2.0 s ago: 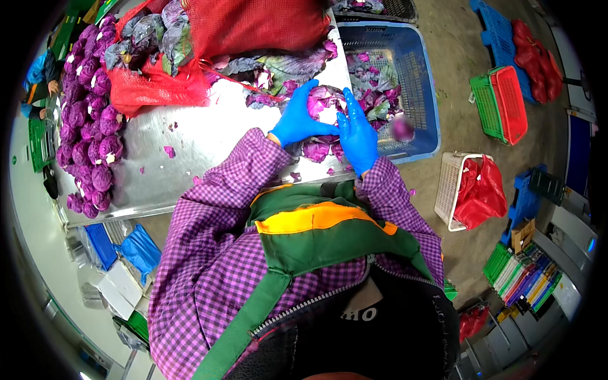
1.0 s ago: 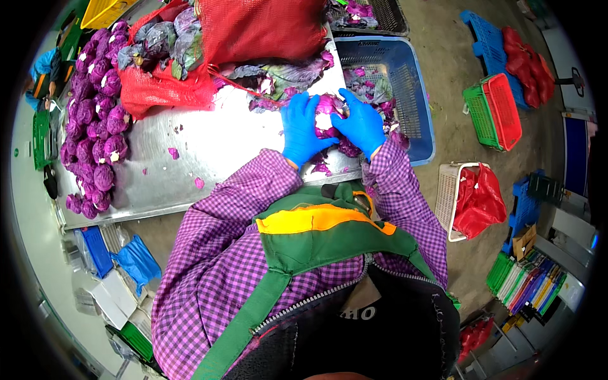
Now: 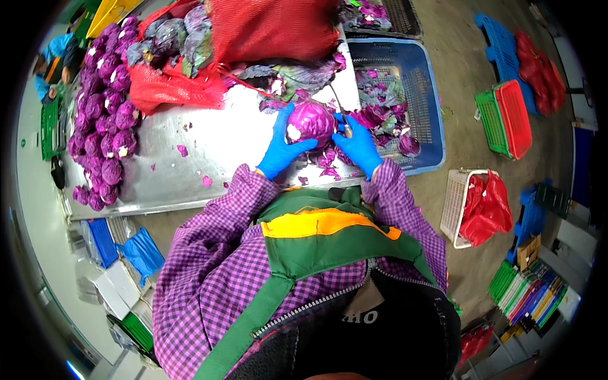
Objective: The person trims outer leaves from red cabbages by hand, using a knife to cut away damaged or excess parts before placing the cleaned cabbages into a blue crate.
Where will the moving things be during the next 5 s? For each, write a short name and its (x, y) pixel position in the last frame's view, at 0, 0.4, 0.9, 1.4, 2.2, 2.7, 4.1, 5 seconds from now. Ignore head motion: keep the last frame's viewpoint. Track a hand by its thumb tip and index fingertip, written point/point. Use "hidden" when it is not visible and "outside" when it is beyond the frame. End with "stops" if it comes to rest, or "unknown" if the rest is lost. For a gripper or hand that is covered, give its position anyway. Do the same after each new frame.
red cabbage head: (311, 124) (305, 136) (312, 136) (330, 124) (338, 132) (327, 123) (325, 114) (332, 114)
knife with wooden handle: (338, 106) (337, 112) (358, 113) (334, 121) (369, 99) (349, 103) (373, 90) (357, 98)
left hand: (314, 144)/(292, 106) (315, 150)/(288, 118) (319, 163)/(291, 118) (341, 146)/(312, 102) (345, 153)/(323, 107) (327, 143)/(304, 102) (334, 132)/(304, 94) (337, 137)/(322, 90)
right hand: (332, 134)/(338, 117) (333, 139)/(335, 118) (350, 121)/(355, 108) (348, 143)/(353, 115) (367, 108)/(376, 101) (348, 124)/(352, 108) (366, 104)/(367, 100) (351, 103)/(358, 94)

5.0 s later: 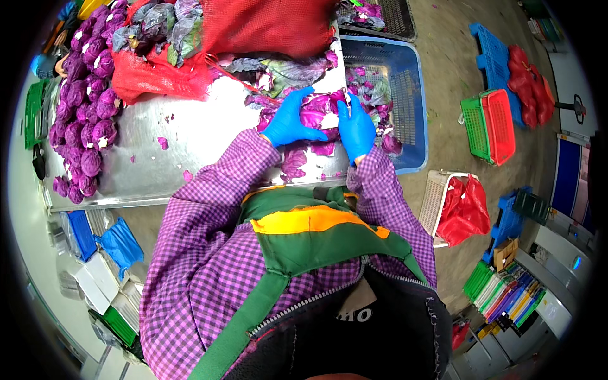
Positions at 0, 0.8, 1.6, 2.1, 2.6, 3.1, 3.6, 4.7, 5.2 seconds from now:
red cabbage head: (320, 114) (313, 125) (311, 134) (314, 136) (313, 131) (316, 131) (321, 136) (289, 131) (288, 113)
knife with wooden handle: (348, 99) (365, 114) (359, 93) (363, 98) (349, 102) (332, 107) (333, 105) (361, 107) (334, 97)
left hand: (324, 138)/(312, 89) (318, 145)/(299, 104) (305, 155)/(304, 107) (308, 159)/(311, 111) (317, 152)/(312, 106) (316, 153)/(318, 110) (323, 159)/(332, 115) (294, 147)/(282, 104) (256, 102)/(283, 92)
right hand: (340, 104)/(348, 95) (355, 130)/(372, 109) (349, 107)/(357, 98) (360, 108)/(361, 101) (332, 141)/(321, 115) (329, 127)/(328, 117) (336, 126)/(337, 118) (346, 111)/(354, 108) (316, 114)/(317, 99)

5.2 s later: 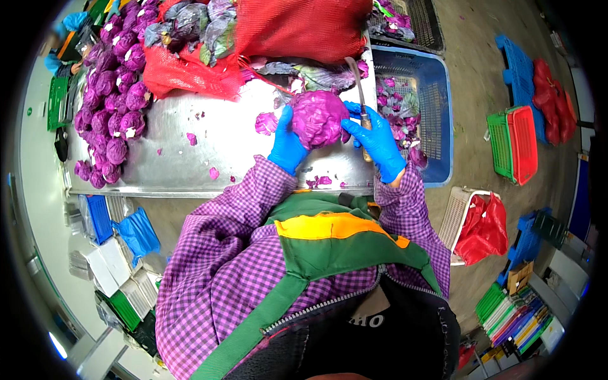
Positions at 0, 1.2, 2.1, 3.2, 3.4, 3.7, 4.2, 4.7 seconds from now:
red cabbage head: (317, 119) (322, 128) (332, 125) (337, 142) (339, 144) (326, 120) (337, 123) (339, 119)
knife with wooden handle: (363, 106) (383, 117) (374, 125) (360, 134) (362, 140) (380, 158) (385, 126) (380, 127)
left hand: (287, 106)/(313, 98) (308, 133)/(317, 102) (332, 142)/(324, 94) (339, 154)/(333, 111) (338, 151)/(334, 113) (314, 119)/(317, 99) (330, 128)/(327, 94) (347, 143)/(322, 90)
right hand: (344, 122)/(346, 107) (366, 127)/(367, 115) (347, 141)/(363, 122) (355, 152)/(364, 139) (356, 159)/(363, 150) (365, 171)/(370, 165) (364, 140)/(369, 126) (358, 140)/(367, 122)

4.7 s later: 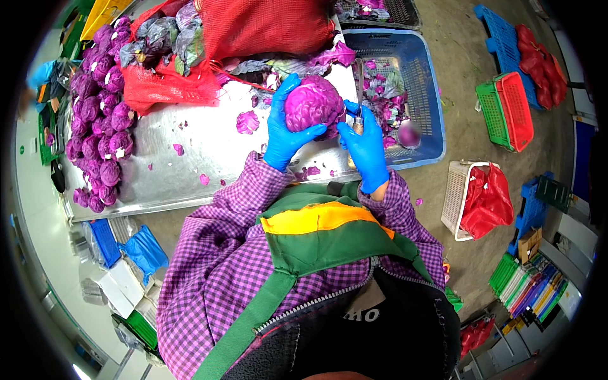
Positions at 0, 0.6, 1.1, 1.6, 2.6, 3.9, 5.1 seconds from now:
red cabbage head: (314, 106) (322, 110) (325, 122) (333, 125) (334, 126) (346, 137) (346, 125)
knife with wooden handle: (359, 108) (362, 110) (362, 118) (372, 117) (362, 120) (380, 119) (389, 154)
left hand: (326, 129)/(294, 80) (330, 138)/(309, 92) (332, 140)/(309, 108) (337, 151)/(326, 108) (340, 150)/(326, 105) (342, 160)/(352, 119) (351, 134)/(347, 105)
right hand: (338, 124)/(346, 105) (341, 126)/(348, 116) (350, 134)/(354, 124) (357, 126)/(357, 126) (352, 130)/(355, 125) (364, 134)/(367, 132) (395, 134)/(389, 140)

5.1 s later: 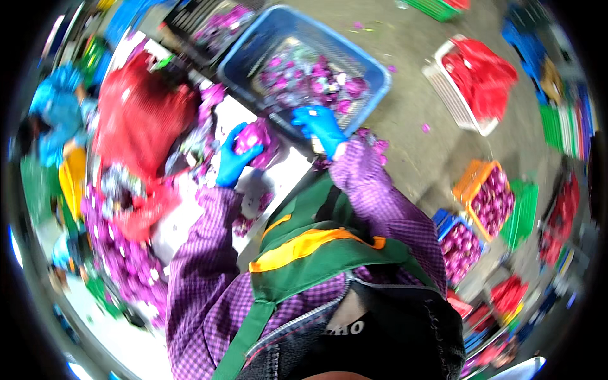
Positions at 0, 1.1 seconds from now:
red cabbage head: (257, 143) (223, 137)
left hand: (262, 148)/(248, 128) (203, 160)/(211, 128)
right hand: (299, 112)/(298, 121) (262, 88)/(249, 69)

